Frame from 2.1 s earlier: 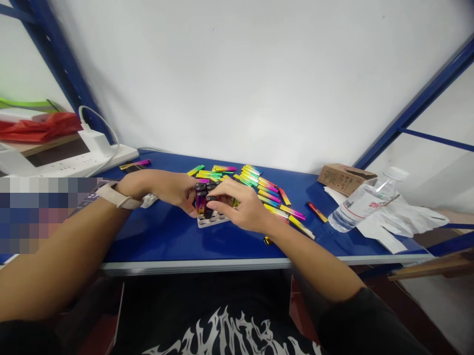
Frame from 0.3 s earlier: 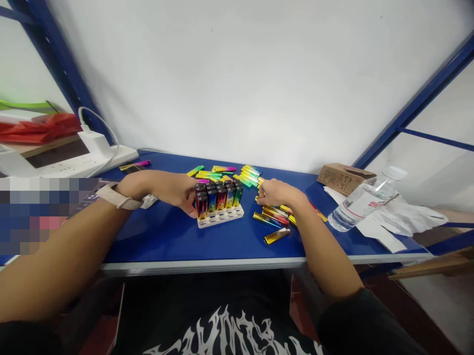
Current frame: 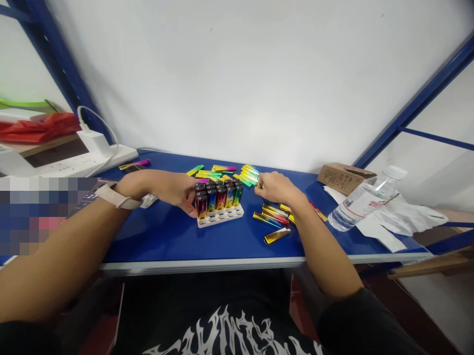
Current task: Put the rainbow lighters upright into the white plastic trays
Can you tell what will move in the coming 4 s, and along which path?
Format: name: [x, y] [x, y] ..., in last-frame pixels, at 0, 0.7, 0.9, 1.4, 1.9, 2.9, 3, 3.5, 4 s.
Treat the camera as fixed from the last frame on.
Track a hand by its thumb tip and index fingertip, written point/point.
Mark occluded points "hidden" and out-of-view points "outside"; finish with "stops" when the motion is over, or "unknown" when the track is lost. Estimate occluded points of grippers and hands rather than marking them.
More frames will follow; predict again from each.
blue and gold lighter: [260, 183] [259, 165] [259, 171] [252, 177] [251, 176] [223, 194] [220, 202] [213, 205] [212, 205]
right hand: [258, 191]/[263, 192] [246, 161]/[248, 160] [245, 157]/[245, 165] [249, 154]/[240, 178] [250, 150]/[245, 178] [217, 187]/[223, 197] [211, 201]/[216, 201] [208, 209]/[211, 203] [244, 173]/[245, 181]

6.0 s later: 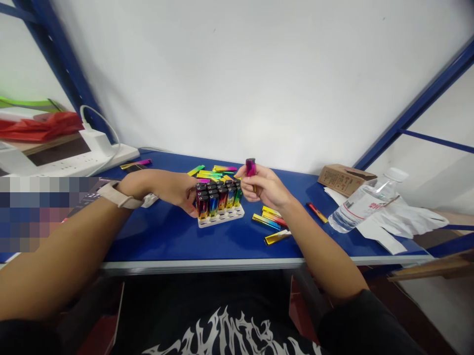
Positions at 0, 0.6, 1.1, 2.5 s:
purple and gold lighter: [251, 173] [238, 192] [239, 192] [223, 203]
right hand: [239, 178]/[239, 178] [229, 177]/[239, 202] [231, 175]/[241, 199] [219, 204]/[220, 198]

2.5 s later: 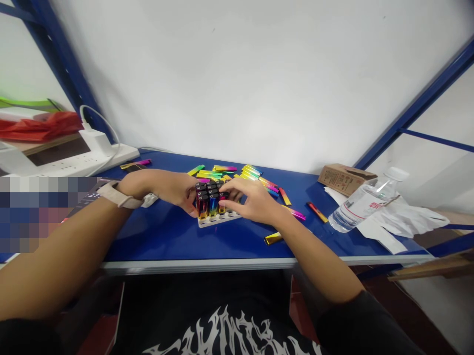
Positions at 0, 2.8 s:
right hand: [218, 203]/[219, 198] [255, 160]/[262, 154]

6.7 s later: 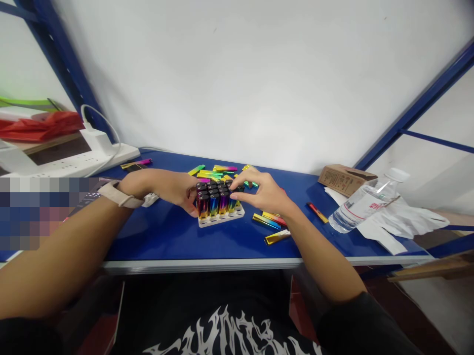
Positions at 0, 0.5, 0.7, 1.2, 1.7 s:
right hand: [231, 196]/[232, 193] [232, 195]/[233, 194] [232, 195]/[234, 194] [250, 183]/[245, 184] [247, 190]/[250, 190]

